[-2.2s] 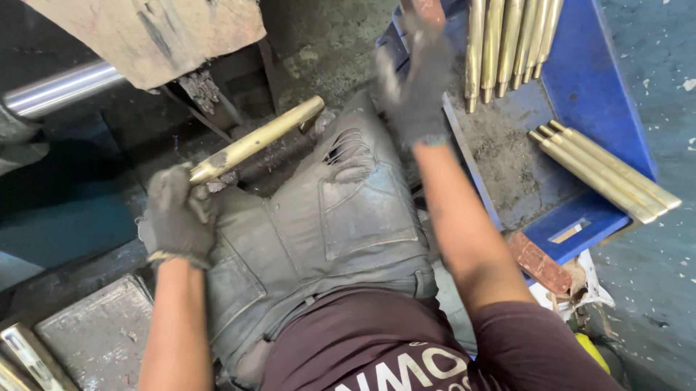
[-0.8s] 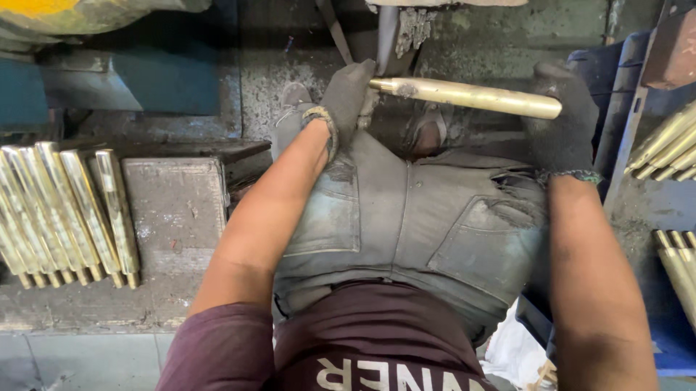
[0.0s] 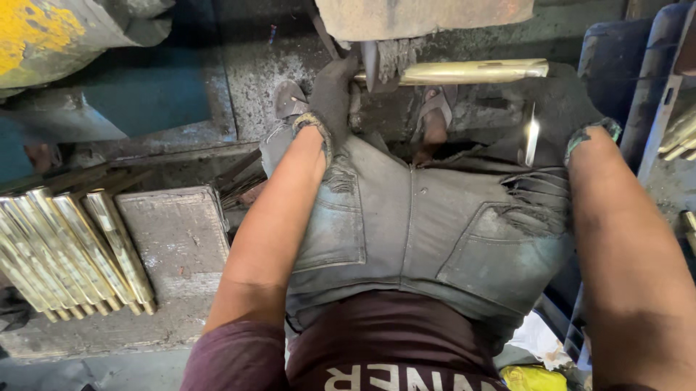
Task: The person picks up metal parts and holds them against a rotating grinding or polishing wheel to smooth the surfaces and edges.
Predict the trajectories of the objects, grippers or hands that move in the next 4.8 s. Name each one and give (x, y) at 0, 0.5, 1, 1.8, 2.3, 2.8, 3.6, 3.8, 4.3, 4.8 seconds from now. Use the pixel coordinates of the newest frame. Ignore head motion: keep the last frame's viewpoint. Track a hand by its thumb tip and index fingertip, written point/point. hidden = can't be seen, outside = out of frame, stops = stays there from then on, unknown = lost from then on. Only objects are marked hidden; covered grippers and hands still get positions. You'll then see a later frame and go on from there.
brass rod with flat side arm: (455, 73) (457, 94) (447, 111) (408, 104) (390, 97) (425, 100) (425, 99) (431, 99) (373, 95) (420, 96)
left hand: (352, 60)/(362, 71) (346, 68)/(358, 84) (336, 83)/(348, 95) (306, 81)/(317, 93) (288, 77)/(299, 88) (324, 76)/(334, 91) (325, 79)/(336, 92) (335, 81)/(342, 91) (272, 79)/(282, 92) (320, 77)/(330, 90)
right hand: (510, 90)/(506, 81) (516, 91)/(531, 89) (504, 111)/(516, 100) (472, 91)/(475, 94) (453, 92)/(459, 89) (485, 104)/(494, 99) (482, 99)/(491, 97) (482, 108)/(496, 100) (430, 107)/(437, 94) (473, 110)/(484, 95)

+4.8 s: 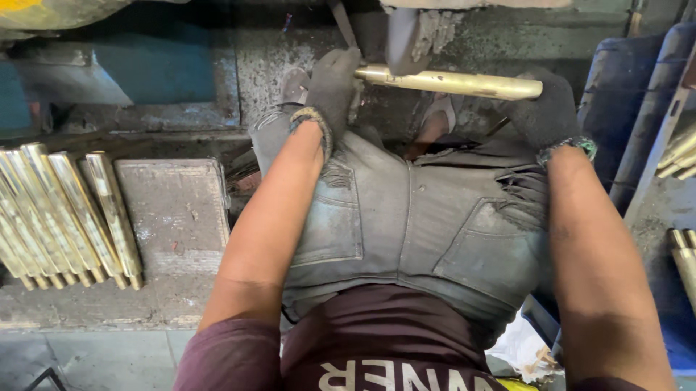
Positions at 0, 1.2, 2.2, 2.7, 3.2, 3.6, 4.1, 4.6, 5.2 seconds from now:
brass rod with flat side arm: (449, 83) (415, 85) (409, 80) (440, 82) (408, 82) (412, 78) (435, 80) (391, 74) (444, 171)
left hand: (354, 50)/(362, 66) (322, 53)/(330, 69) (315, 55)/(322, 68) (346, 60)/(354, 68) (319, 65)/(329, 73) (319, 53)/(326, 66) (342, 65)/(353, 58) (295, 54)/(303, 64) (288, 111)/(318, 102)
right hand: (497, 104)/(510, 91) (464, 106)/(479, 98) (464, 97)/(465, 91) (495, 103)/(495, 91) (461, 107)/(458, 95) (464, 100)/(460, 98) (496, 99)/(486, 93) (447, 92)/(444, 95) (509, 180)/(525, 178)

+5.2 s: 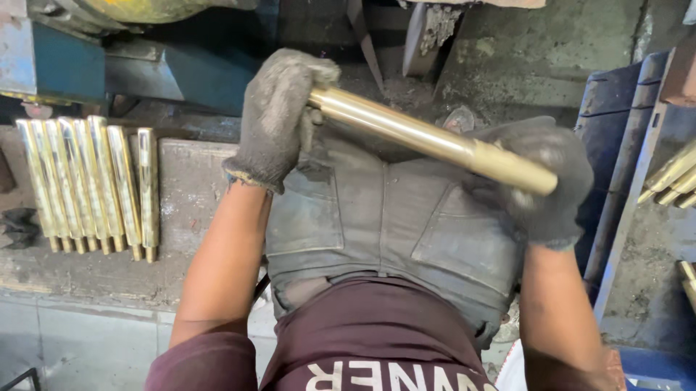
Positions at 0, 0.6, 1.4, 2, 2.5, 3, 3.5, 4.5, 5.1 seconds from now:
brass rod with flat side arm: (431, 139) (464, 225) (469, 217) (445, 189) (375, 112) (425, 98) (434, 91) (423, 97) (441, 98)
reddish-brown polishing compound bar: (682, 73) (682, 73) (682, 73) (682, 73) (681, 34) (455, 112) (400, 95) (692, 42) (685, 52)
left hand: (299, 71)/(325, 72) (505, 61)/(520, 70) (518, 60)/(528, 63) (358, 110)/(376, 105) (301, 89)/(307, 102) (358, 78)/(363, 91) (364, 68)/(366, 86) (357, 78)/(359, 84) (347, 60)/(361, 77)
right hand: (491, 154)/(505, 154) (426, 293)/(455, 293) (424, 283)/(449, 282) (500, 220)/(529, 221) (632, 54)/outside (438, 131)/(438, 101) (384, 102)/(380, 94) (648, 53)/outside (489, 121)/(499, 111)

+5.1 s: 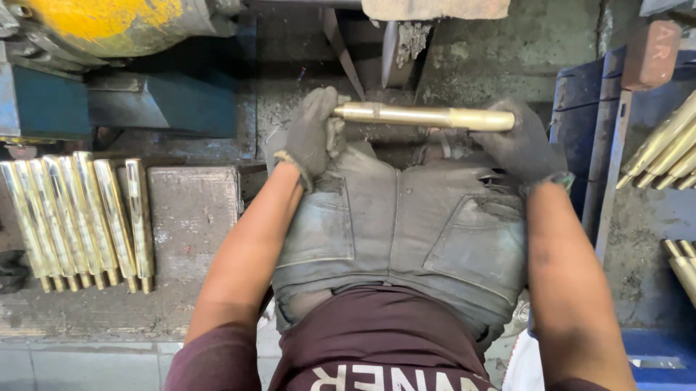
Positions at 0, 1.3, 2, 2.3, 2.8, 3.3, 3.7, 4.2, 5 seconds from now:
brass rod with flat side arm: (424, 116) (450, 115) (457, 123) (457, 120) (457, 124) (463, 124) (455, 118) (447, 122) (447, 121)
left hand: (330, 89)/(345, 103) (362, 76)/(370, 104) (368, 84)/(386, 102) (372, 76)/(381, 107) (373, 76)/(386, 100) (377, 78)/(388, 102) (372, 72)/(387, 94) (370, 76)/(379, 100) (365, 81)/(376, 99)
right hand: (472, 134)/(480, 123) (508, 110)/(526, 104) (527, 133)/(537, 124) (523, 129)/(524, 115) (513, 146)/(529, 135) (508, 152)/(516, 160) (513, 130)/(513, 134) (508, 135)/(512, 122) (482, 142)/(479, 142)

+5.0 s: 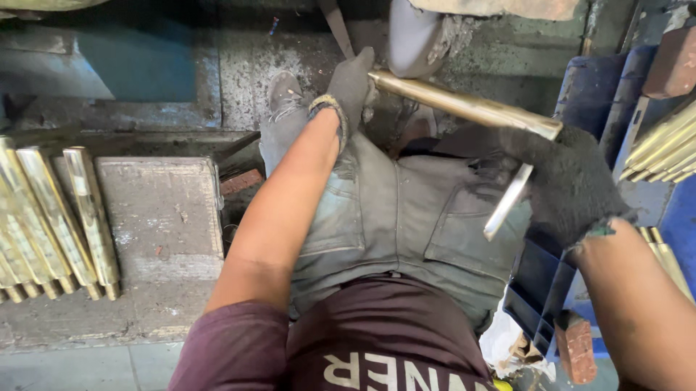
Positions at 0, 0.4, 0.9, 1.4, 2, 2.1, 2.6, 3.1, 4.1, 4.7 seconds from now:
brass rod with flat side arm: (464, 105) (467, 107) (454, 106) (458, 101) (450, 98) (454, 98) (443, 101) (446, 100) (490, 228) (476, 155)
left hand: (368, 49)/(379, 71) (357, 42)/(375, 67) (360, 50)/(369, 72) (362, 50)/(372, 69) (359, 51)/(371, 68) (355, 48)/(369, 66) (348, 53)/(359, 73) (347, 45)/(361, 64) (552, 81)/(568, 85) (371, 70)/(385, 85)
right hand: (512, 136)/(505, 135) (517, 154)/(534, 147) (513, 136)/(525, 115) (494, 141)/(515, 132) (513, 111)/(488, 106) (507, 123)/(499, 132) (496, 116)/(517, 103) (486, 139)/(507, 134) (441, 296)/(459, 295) (542, 176)/(552, 169)

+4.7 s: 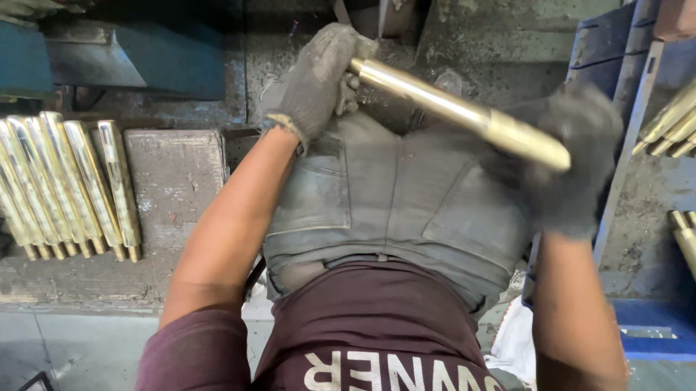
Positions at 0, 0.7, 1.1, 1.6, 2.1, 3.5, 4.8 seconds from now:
brass rod with flat side arm: (459, 112) (438, 51) (427, 49) (433, 43) (436, 43) (413, 44) (398, 50)
left hand: (345, 24)/(366, 45) (342, 17)/(348, 36) (337, 21)/(349, 34) (313, 5)/(336, 23) (314, 5)/(333, 27) (324, 18)/(333, 33) (307, 19)/(319, 32)
right hand: (532, 133)/(545, 127) (499, 70)/(509, 57) (482, 62)/(478, 56) (483, 65)/(505, 48) (480, 59)/(508, 44) (465, 62)/(461, 56) (449, 69)/(448, 73)

